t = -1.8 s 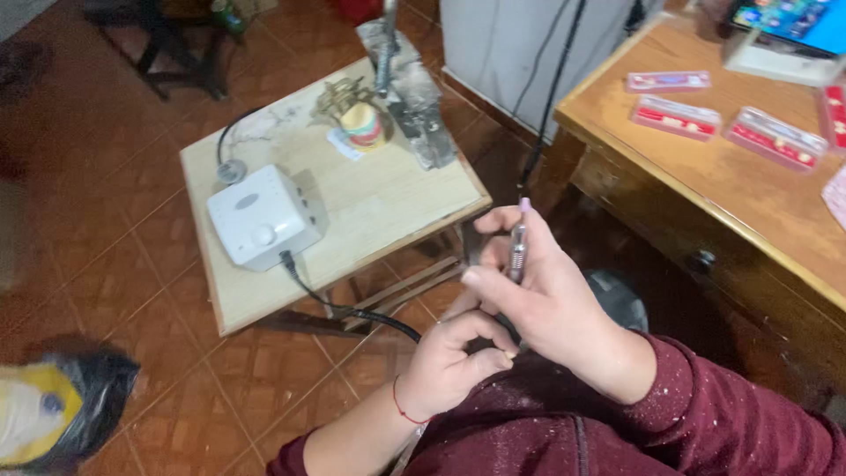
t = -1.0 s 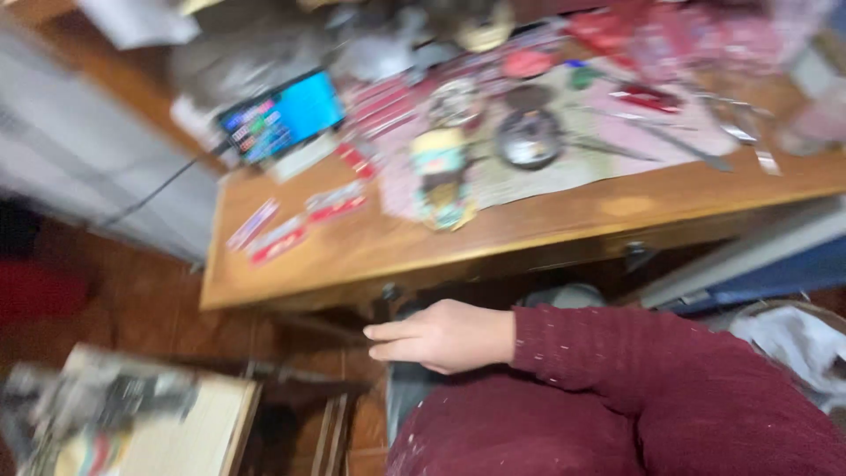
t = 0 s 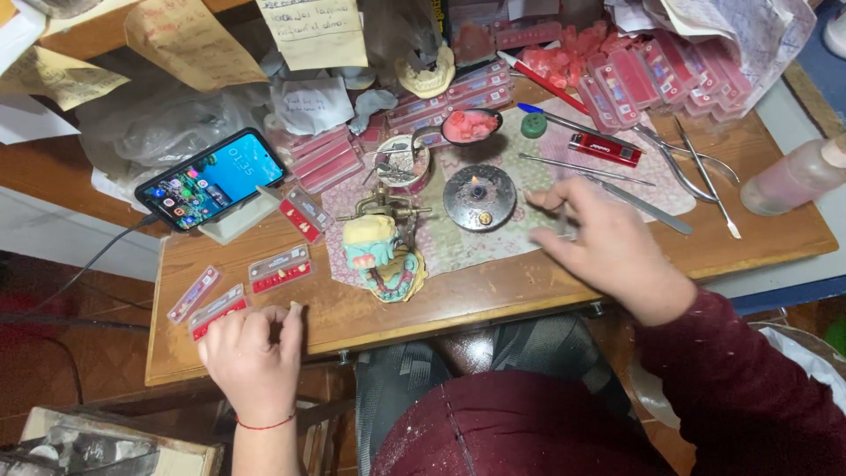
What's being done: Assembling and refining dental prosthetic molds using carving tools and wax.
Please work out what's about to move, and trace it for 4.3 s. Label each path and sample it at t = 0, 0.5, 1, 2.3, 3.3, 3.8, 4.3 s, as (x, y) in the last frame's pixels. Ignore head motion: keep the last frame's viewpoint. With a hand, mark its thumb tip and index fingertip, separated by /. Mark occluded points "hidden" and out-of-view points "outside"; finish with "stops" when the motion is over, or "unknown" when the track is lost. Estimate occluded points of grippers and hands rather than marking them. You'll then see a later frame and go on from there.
articulator with dental casts: (383, 247) (383, 254) (382, 249) (421, 228) (418, 228) (411, 225) (411, 226)
round metal alcohol burner: (478, 197) (468, 176) (459, 172) stops
metal wax spatula: (562, 216) (529, 162) (540, 186) (501, 158) stops
small artificial tooth: (295, 305) hidden hidden (268, 305) stops
left hand: (297, 308)/(281, 320) (365, 275)/(344, 216) (354, 233)/(349, 204) (347, 181)/(359, 164) (366, 184)/(369, 163) (354, 181)/(361, 163) (357, 181)/(364, 163)
right hand: (531, 233)/(555, 206) (474, 214)/(516, 178) (498, 176)/(491, 158) (514, 140)/(487, 146) stops

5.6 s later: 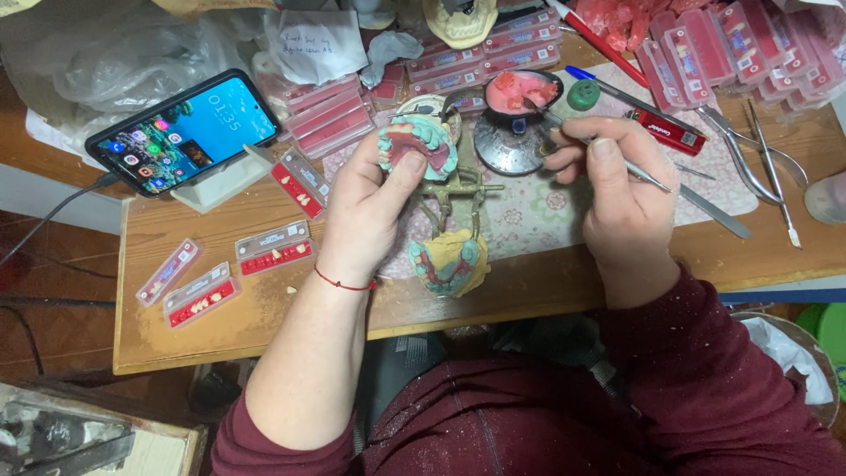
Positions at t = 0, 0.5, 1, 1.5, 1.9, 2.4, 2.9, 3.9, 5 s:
metal wax spatula: (601, 148) (596, 144) (625, 138) (626, 135) (623, 134) (628, 132) (641, 133) (629, 135) (628, 132)
left hand: (419, 158)/(427, 135) (419, 160)/(425, 135) (422, 156)/(428, 137) (420, 147)/(433, 135) (417, 146)/(430, 133) (418, 149)/(431, 132) (420, 151)/(432, 136) (419, 153)/(428, 133) (389, 146)/(401, 124)
right hand: (602, 140)/(573, 129) (601, 138)/(572, 125) (635, 132)/(601, 118) (627, 128)/(603, 117) (623, 126)/(600, 119) (641, 117)/(608, 116) (669, 109)/(619, 121) (664, 107)/(615, 130) (673, 110)/(623, 126)

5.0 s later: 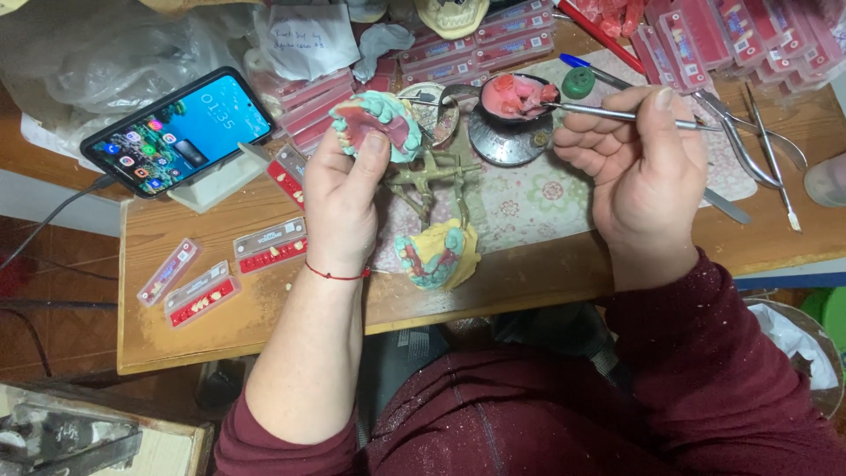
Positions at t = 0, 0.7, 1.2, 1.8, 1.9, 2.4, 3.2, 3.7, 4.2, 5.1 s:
articulator with dental casts: (419, 184) (424, 182) (428, 193) (437, 194) (437, 194) (441, 192) (434, 195) (438, 194) (436, 196) (437, 189)
metal wax spatula: (624, 116) (623, 135) (625, 150) (616, 121) (616, 121) (626, 123) (607, 133) (608, 134) stops
left hand: (381, 137)/(393, 114) (392, 140)/(401, 119) (406, 145)/(416, 123) (409, 141)/(422, 128) (409, 140)/(422, 128) (409, 138)/(424, 130) (410, 144)/(420, 125) (412, 144)/(423, 127) (413, 147)/(424, 127) (394, 142)/(412, 121)
right hand: (668, 92)/(618, 110) (637, 117)/(609, 126) (630, 145)/(611, 143) (598, 140)/(591, 121) (603, 136)/(595, 126) (607, 129)/(608, 129) (606, 121)/(585, 115) (607, 124)/(585, 119) (615, 122)/(583, 121) (617, 122)/(585, 124)

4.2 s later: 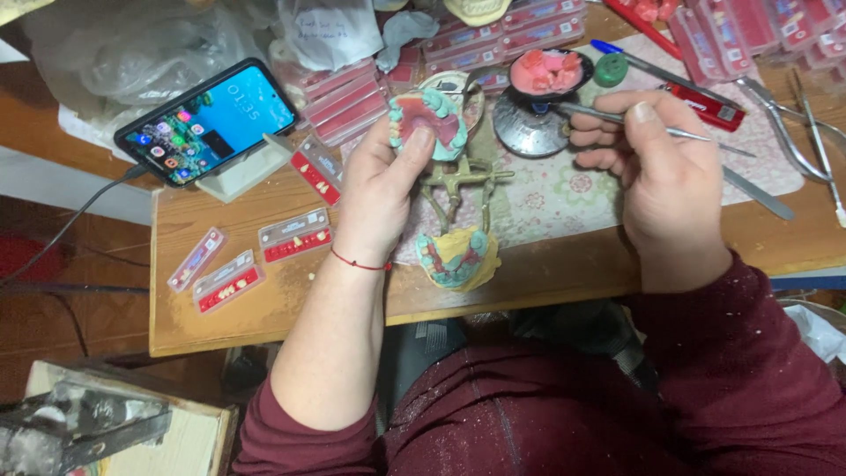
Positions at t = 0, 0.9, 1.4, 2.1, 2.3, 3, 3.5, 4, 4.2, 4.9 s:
articulator with dental casts: (451, 184) (451, 176) (459, 173) (457, 171) (457, 171) (455, 171) (452, 168) stops
metal wax spatula: (634, 123) (638, 124) (683, 118) (668, 117) (665, 112) (666, 103) (673, 108) (660, 115) (663, 108) (666, 114)
left hand: (427, 133)/(439, 113) (408, 128)/(426, 107) (415, 121)/(431, 112) (412, 122)/(428, 114) (412, 121)/(428, 118) (412, 123)/(428, 112) (409, 121)/(424, 105) (410, 122)/(425, 109) (412, 123)/(426, 107) (402, 124)/(417, 104)
right hand: (641, 105)/(606, 105) (644, 105)/(609, 108) (704, 97)/(660, 109) (681, 96)/(645, 109) (678, 95)/(643, 104) (710, 84)/(657, 94) (710, 90)/(666, 98) (675, 96)/(641, 105) (696, 89)/(653, 99) (706, 103)/(652, 109)

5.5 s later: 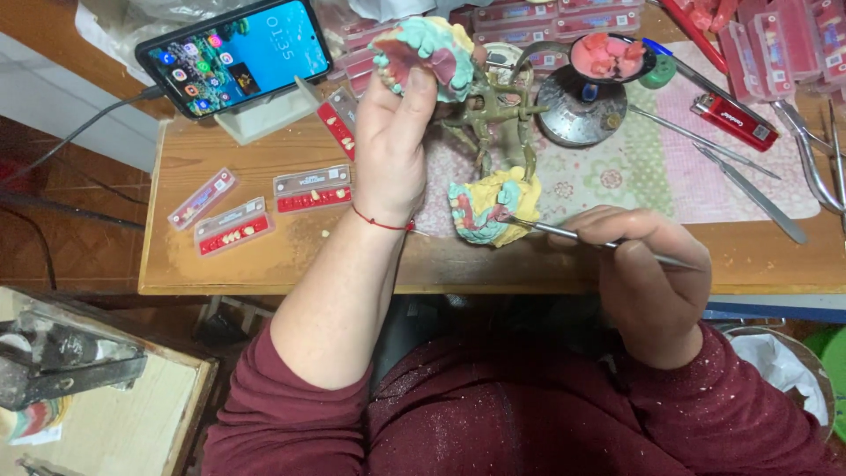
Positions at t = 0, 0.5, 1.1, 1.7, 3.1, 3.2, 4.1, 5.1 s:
metal wax spatula: (601, 243) (592, 261) (578, 260) (737, 83) (585, 254) (589, 257) (663, 194) (624, 183)
left hand: (419, 71)/(451, 51) (416, 72)/(451, 48) (411, 68)/(448, 51) (434, 60)/(457, 36) (422, 73)/(441, 51) (421, 73)/(442, 49) (409, 65)/(427, 45) (419, 67)/(439, 49)
right hand: (626, 243)/(590, 244) (613, 274)/(587, 263) (598, 285)/(587, 276) (784, 66)/(733, 74) (590, 263)/(574, 248) (591, 264)/(573, 250) (694, 198)/(651, 200) (637, 167)/(613, 176)

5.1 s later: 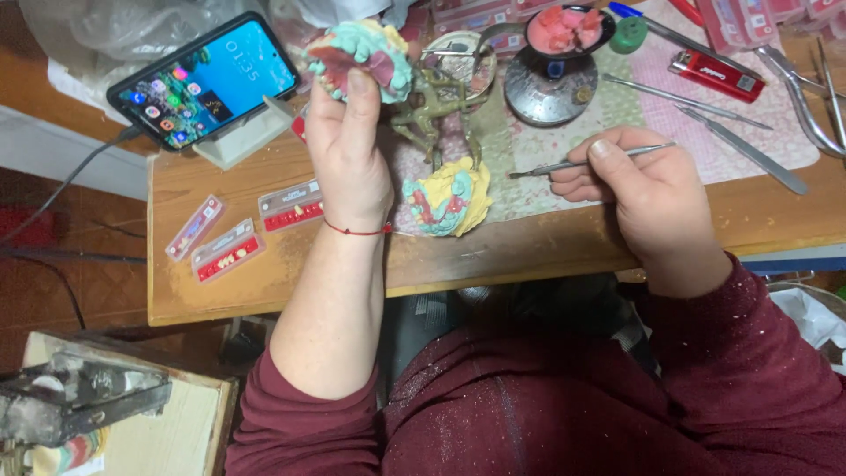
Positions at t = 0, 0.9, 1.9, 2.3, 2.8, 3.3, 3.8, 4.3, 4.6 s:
articulator with dental casts: (424, 122) (423, 122) (429, 113) (429, 142) (445, 140) (443, 140) (438, 153) stops
metal wax spatula: (592, 160) (580, 166) (737, 51) (671, 101) (639, 46) (669, 103) (619, 150) (642, 142) (642, 147)
left hand: (359, 78)/(378, 56) (357, 76)/(373, 50) (375, 69)/(389, 46) (416, 94)/(408, 55) (435, 99)/(432, 55) (450, 114)/(439, 56) (395, 147)/(348, 69) (288, 264)/(283, 264) (314, 267)/(303, 259)
right hand: (602, 142)/(581, 154) (588, 150)/(564, 165) (753, 33)/(709, 47) (664, 135)/(661, 102) (642, 16)/(626, 16) (667, 116)/(652, 107) (622, 157)/(624, 135) (667, 164)/(657, 153) (659, 175)/(652, 165)

